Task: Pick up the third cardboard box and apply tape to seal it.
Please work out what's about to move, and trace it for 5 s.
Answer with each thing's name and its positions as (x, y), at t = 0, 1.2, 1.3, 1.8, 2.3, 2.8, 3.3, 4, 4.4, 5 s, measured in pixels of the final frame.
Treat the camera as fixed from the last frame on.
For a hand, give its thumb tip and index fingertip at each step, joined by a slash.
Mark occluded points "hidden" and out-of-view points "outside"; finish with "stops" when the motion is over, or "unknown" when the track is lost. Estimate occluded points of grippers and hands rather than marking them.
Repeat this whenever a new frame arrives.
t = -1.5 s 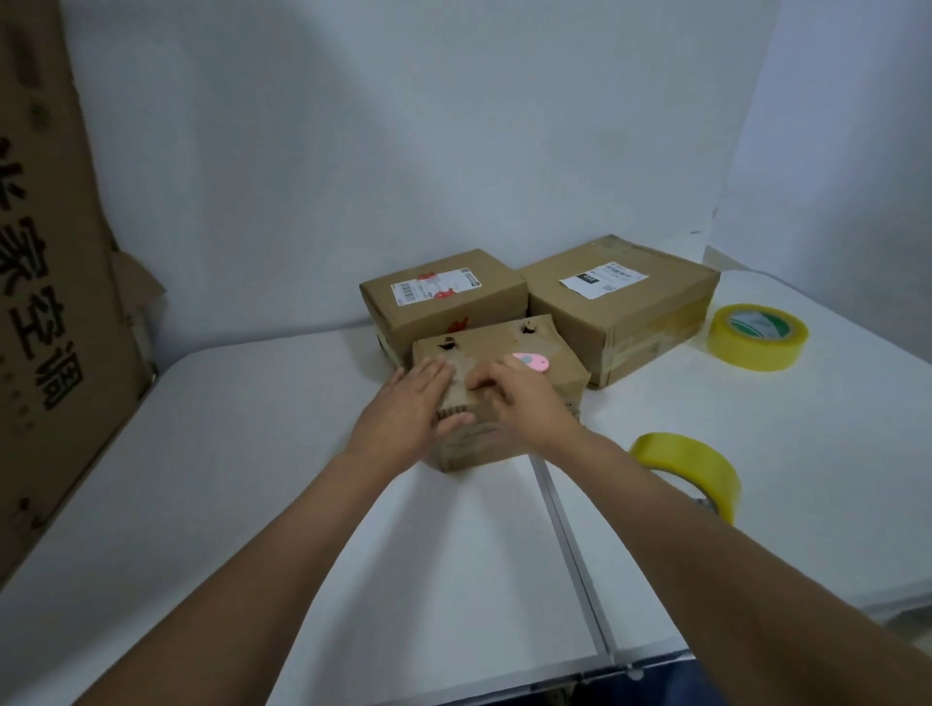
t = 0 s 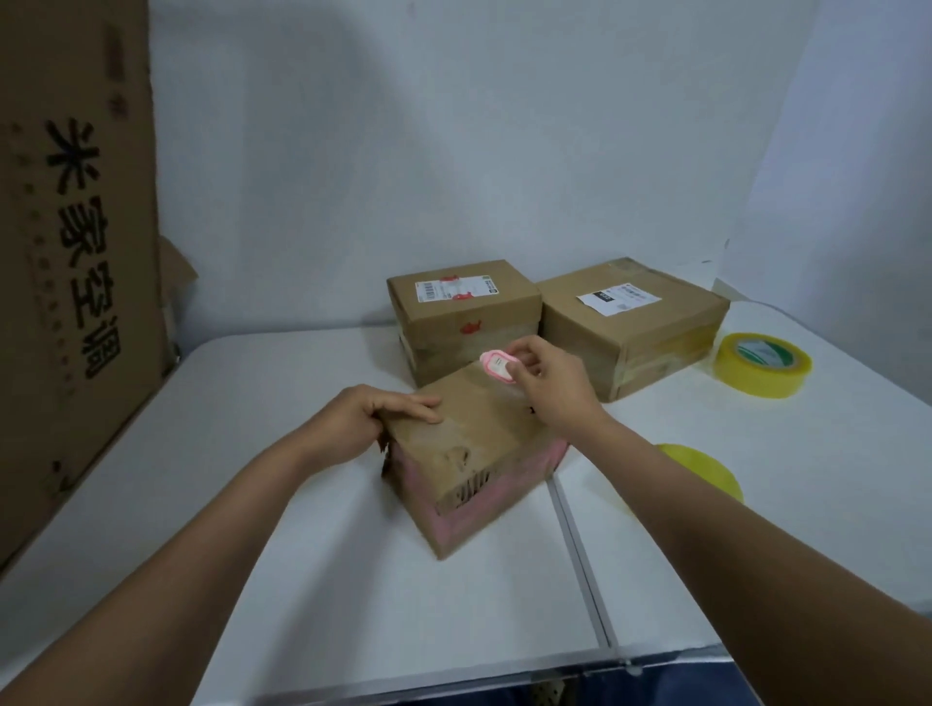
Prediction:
small cardboard box with pink tape stripe: (475, 451) (500, 431) (501, 432) (501, 432) (501, 431) (508, 425) stops
yellow tape roll with white patterned core: (696, 480) (696, 480) (696, 480) (696, 480) (696, 480) (696, 480) (696, 480) (627, 519) (569, 549) (487, 568)
left hand: (369, 433)/(432, 419) (451, 460)/(442, 423) (452, 461)/(443, 423) (450, 460)/(445, 422) (452, 453)/(449, 416) (459, 438)/(459, 401) (494, 481)/(526, 486) (558, 503)/(597, 529) (515, 490)/(522, 487) (444, 430)/(445, 443)
right hand: (510, 362)/(504, 354) (457, 419)/(467, 429) (455, 419)/(466, 428) (460, 418)/(473, 425) (481, 403)/(476, 400) (514, 406)/(485, 398) (611, 408)/(598, 395) (566, 443)/(573, 430) (505, 466)/(523, 475) (458, 505)/(445, 530)

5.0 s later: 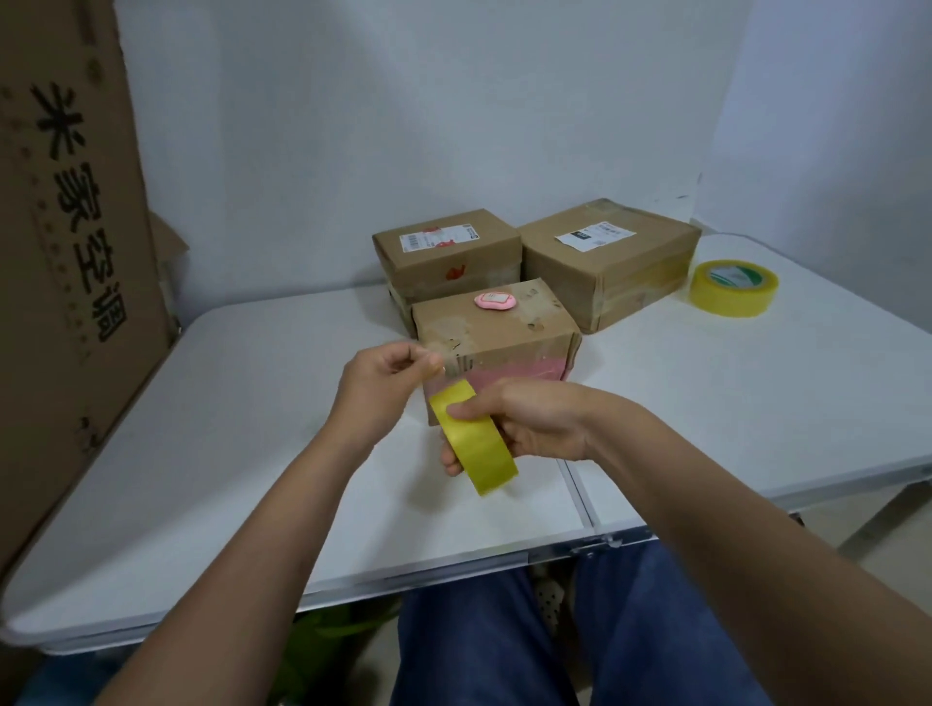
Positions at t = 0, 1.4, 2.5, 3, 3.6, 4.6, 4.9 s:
small pink oval cutter: (495, 301) (495, 301) (495, 301) (495, 301) (495, 301) (500, 289) (510, 281)
yellow tape roll with white patterned core: (473, 437) (468, 418) (472, 424) (471, 428) (477, 440) (474, 419) (474, 419)
left hand: (434, 352)/(436, 363) (447, 322)/(435, 311) (440, 342)/(468, 337) (447, 337)/(471, 330) (454, 348)/(467, 333) (465, 364)/(469, 330) (465, 362)/(469, 328)
right hand: (450, 407)/(441, 431) (458, 375)/(446, 405) (456, 387)/(449, 400) (458, 386)/(449, 402) (460, 395)/(451, 408) (502, 280)/(496, 287) (525, 269)/(511, 264)

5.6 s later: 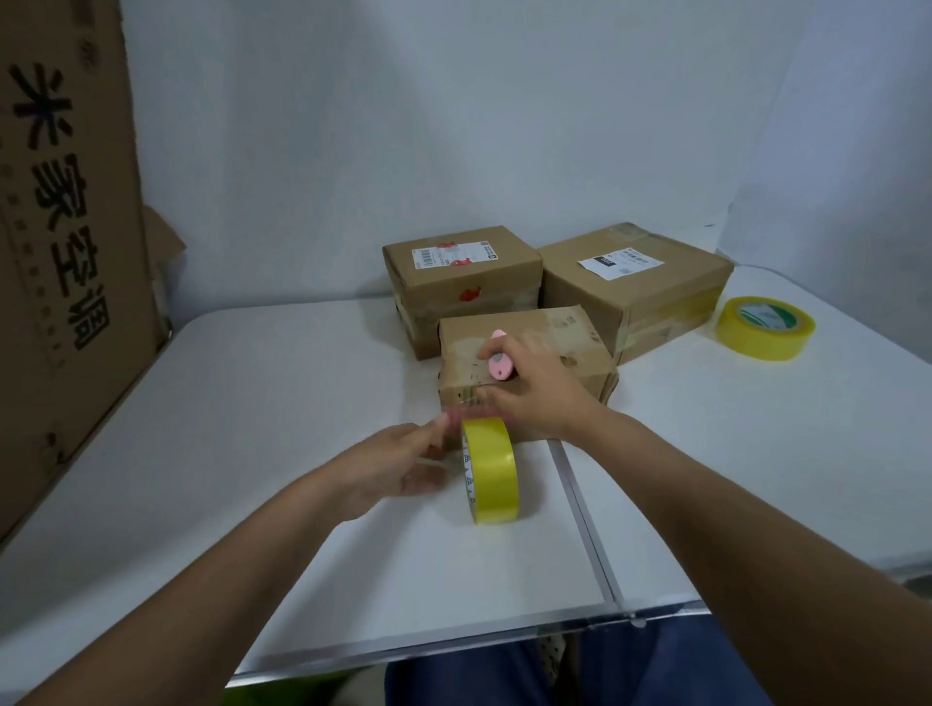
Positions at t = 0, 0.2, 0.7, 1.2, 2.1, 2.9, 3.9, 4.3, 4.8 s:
small pink oval cutter: (499, 357) (498, 356) (500, 354) (502, 349) (491, 405) (515, 330) (507, 322) stops
yellow tape roll with white patterned core: (489, 469) (491, 465) (483, 476) (473, 480) (470, 489) (469, 491) (382, 387) (356, 385) (353, 385)
left hand: (448, 414)/(453, 445) (485, 419)/(500, 440) (479, 408)/(481, 475) (473, 414)/(485, 429) (468, 431)/(462, 431) (477, 429)/(472, 427) (327, 397)/(327, 409) (336, 422)/(305, 418) (320, 422)/(303, 410)
right hand: (482, 389)/(483, 358) (482, 394)/(480, 356) (480, 390)/(485, 353) (501, 342)/(482, 336) (481, 398)/(490, 407) (523, 326)/(509, 309) (476, 379)/(480, 347) (475, 376)/(481, 346) (483, 369)/(482, 351)

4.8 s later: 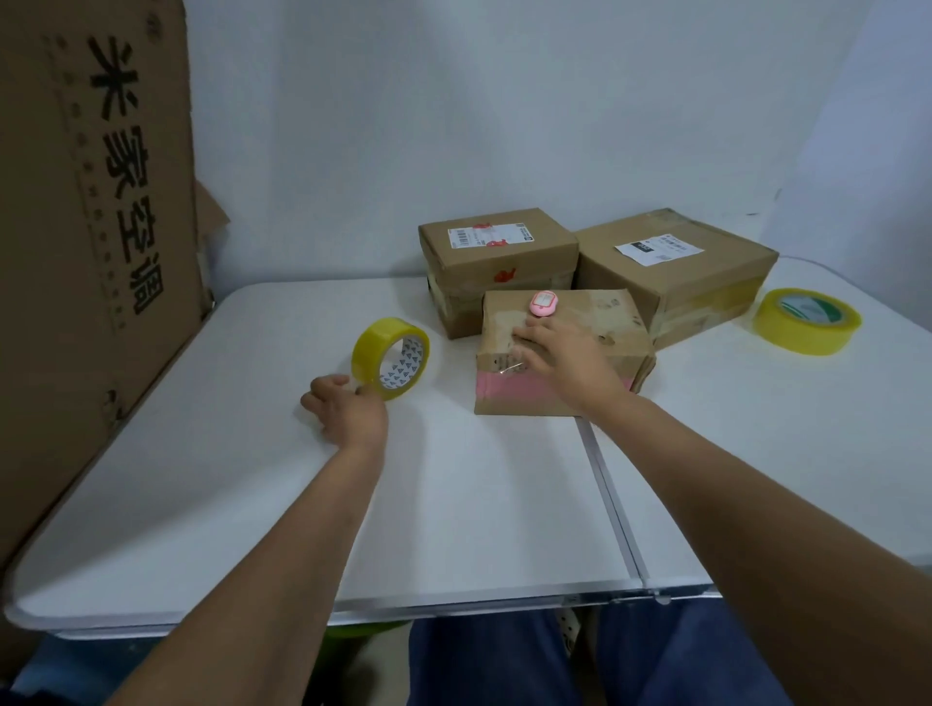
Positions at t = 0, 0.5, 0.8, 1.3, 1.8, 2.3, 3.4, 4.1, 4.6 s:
left hand: (357, 392)/(341, 380) (498, 377)/(499, 362) (508, 383)/(491, 373) (511, 382)/(508, 373) (511, 376)/(509, 371) (519, 382)/(507, 373) (508, 375)/(509, 368) (508, 371)/(513, 374) (504, 375)/(511, 380)
right hand: (518, 348)/(517, 331) (538, 341)/(522, 333) (538, 339)/(522, 330) (539, 340)/(523, 332) (538, 341)/(523, 333) (537, 339)/(523, 334) (567, 358)/(539, 342) (508, 371)/(496, 371) (514, 377)/(504, 365)

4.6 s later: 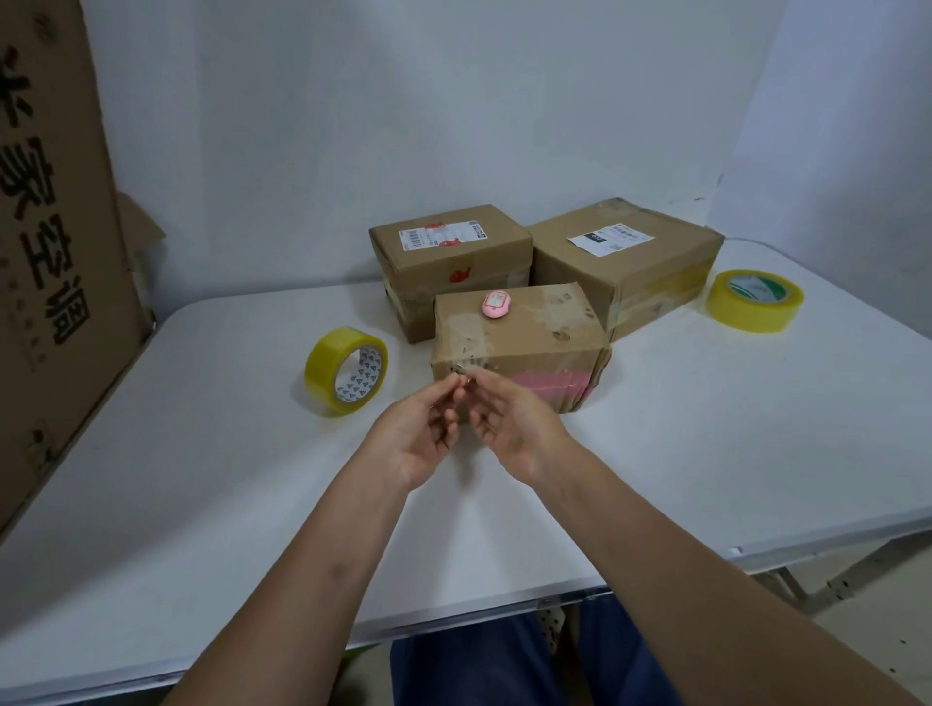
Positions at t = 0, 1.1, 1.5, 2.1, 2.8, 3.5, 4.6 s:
left hand: (463, 379)/(470, 384) (465, 388)/(462, 377) (456, 377)/(455, 378) (453, 373)/(455, 372) (457, 376)/(463, 384) (426, 368)/(426, 389) (443, 367)/(459, 330)
right hand: (473, 380)/(462, 369) (488, 351)/(467, 332) (492, 351)/(467, 334) (493, 350)/(468, 334) (477, 346)/(467, 337) (463, 370)/(470, 342) (605, 337)/(580, 296)

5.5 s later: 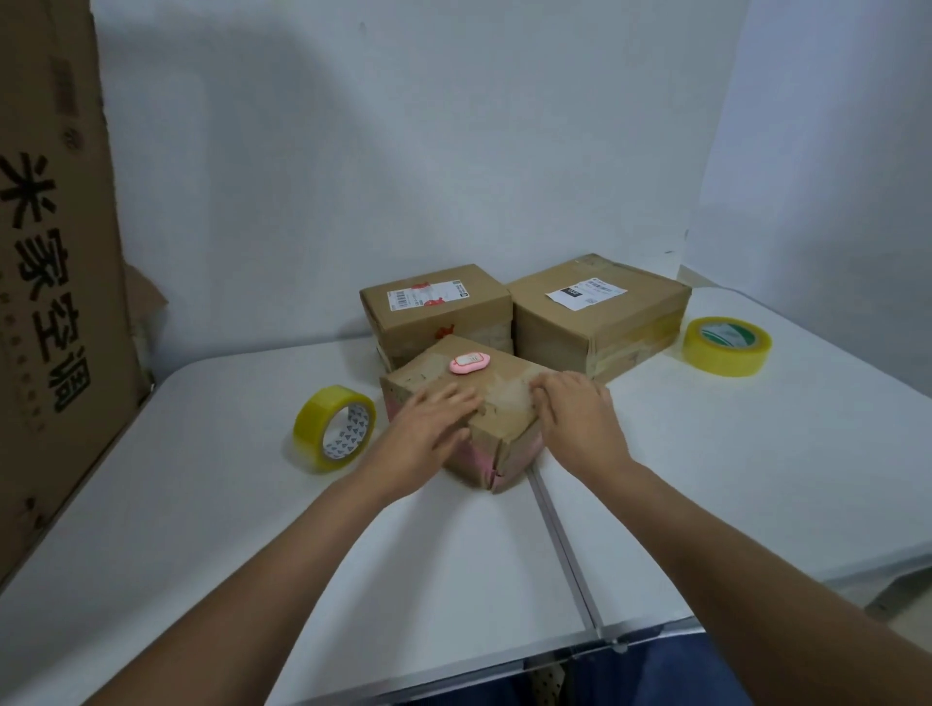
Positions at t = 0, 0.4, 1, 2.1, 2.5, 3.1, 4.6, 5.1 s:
small cardboard box with pink tape stripe: (469, 410) (483, 422) (487, 420) (464, 429) (464, 429) (462, 427) (463, 417) (463, 416)
left hand: (461, 426)/(480, 394) (473, 455)/(439, 402) (460, 474)/(448, 409) (481, 458)/(462, 449) (499, 455)/(505, 420) (496, 435)/(507, 401) (421, 439)/(421, 414) (411, 438)/(415, 402)
right hand: (541, 389)/(532, 385) (531, 417)/(513, 415) (459, 413)/(459, 423) (506, 419)/(503, 421) (529, 409)/(513, 404) (512, 408)/(508, 398) (505, 400)/(499, 392) (503, 398)/(498, 391)

